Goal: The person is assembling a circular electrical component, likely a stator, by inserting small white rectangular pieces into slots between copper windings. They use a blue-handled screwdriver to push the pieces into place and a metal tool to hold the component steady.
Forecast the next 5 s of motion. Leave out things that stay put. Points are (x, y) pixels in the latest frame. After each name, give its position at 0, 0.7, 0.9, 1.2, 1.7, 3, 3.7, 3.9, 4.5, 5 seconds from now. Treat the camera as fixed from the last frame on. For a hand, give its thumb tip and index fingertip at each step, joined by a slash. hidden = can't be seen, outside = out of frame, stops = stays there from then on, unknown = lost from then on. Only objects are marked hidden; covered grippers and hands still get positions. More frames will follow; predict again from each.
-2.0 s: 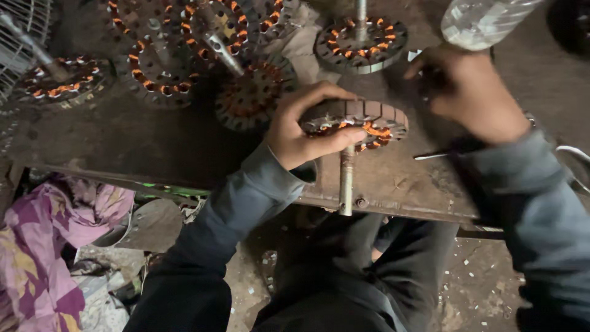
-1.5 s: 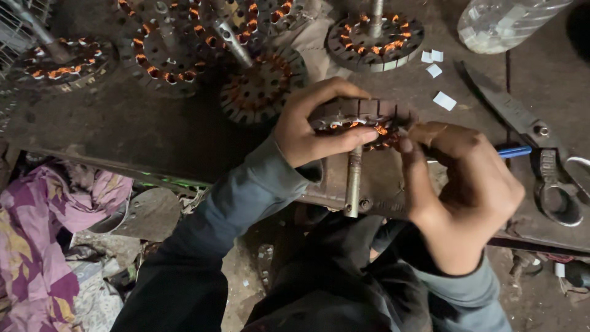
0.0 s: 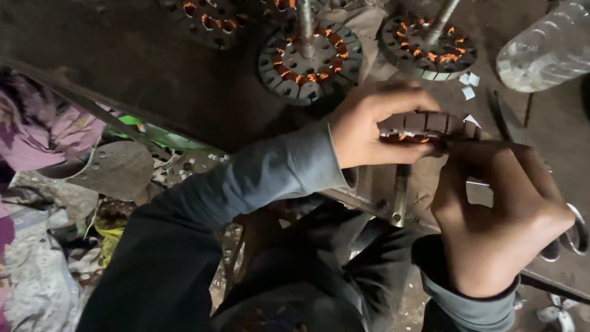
copper-wound stator with metal shaft: (419, 129) (423, 131) (418, 135) (421, 136) (429, 144) (427, 138) (419, 133) stops
small white rectangular insulation piece: hidden hidden hidden hidden (458, 159) (443, 152) (445, 150) (444, 149) (441, 148) hidden
left hand: (427, 152)/(435, 116) (427, 157)/(435, 125) (425, 160)/(440, 123) (423, 158)/(438, 118) (429, 166)/(442, 132) (426, 162)/(418, 136) (418, 156)/(413, 131) (424, 157)/(417, 126) stops
right hand: (464, 167)/(459, 156) (466, 163)/(465, 151) (458, 158)/(455, 151) (460, 156)/(460, 154) (466, 167)/(481, 177) (453, 174)/(456, 164) (458, 161)/(468, 166) (454, 170)/(456, 158) (449, 167)/(451, 160) (450, 160)/(450, 152)

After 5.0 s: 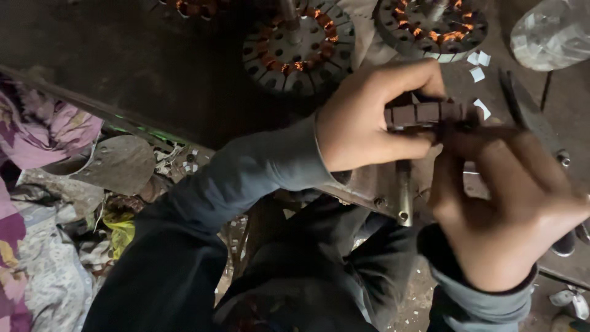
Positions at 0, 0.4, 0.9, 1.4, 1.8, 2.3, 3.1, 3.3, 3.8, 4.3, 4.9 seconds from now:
copper-wound stator with metal shaft: (424, 117) (422, 123) (415, 140) (413, 167) (408, 172) (409, 171) (440, 141) (450, 143) (497, 136) (487, 144) (483, 134)
blue-handled screwdriver: (533, 179) (533, 179) (533, 179) (533, 179) (533, 179) (533, 179) (540, 194) outside outside outside outside
left hand: (429, 146)/(423, 114) (427, 148)/(424, 111) (425, 182)/(419, 130) (405, 206)/(423, 155) (404, 208)/(422, 170) (406, 210)/(424, 169) (440, 163)/(457, 117) (456, 165)/(471, 121) (490, 151)/(508, 115) (474, 166)/(503, 133) (484, 157)/(517, 125)
right hand: (459, 148)/(460, 140) (473, 156)/(467, 134) (454, 177)/(458, 171) (405, 208)/(448, 134) (405, 204)/(433, 161) (407, 207)/(436, 163) (526, 218)/(537, 195) (549, 243)/(571, 219) outside outside outside

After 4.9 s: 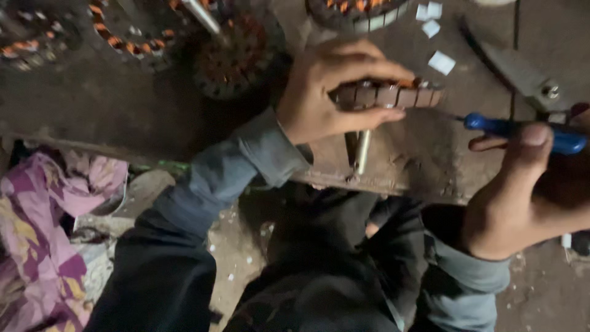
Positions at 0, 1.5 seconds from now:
blue-handled screwdriver: (493, 126) (520, 122)
left hand: (397, 116)/(402, 79) (375, 115)/(379, 81)
right hand: (537, 136)/(562, 119) (529, 149)/(547, 130)

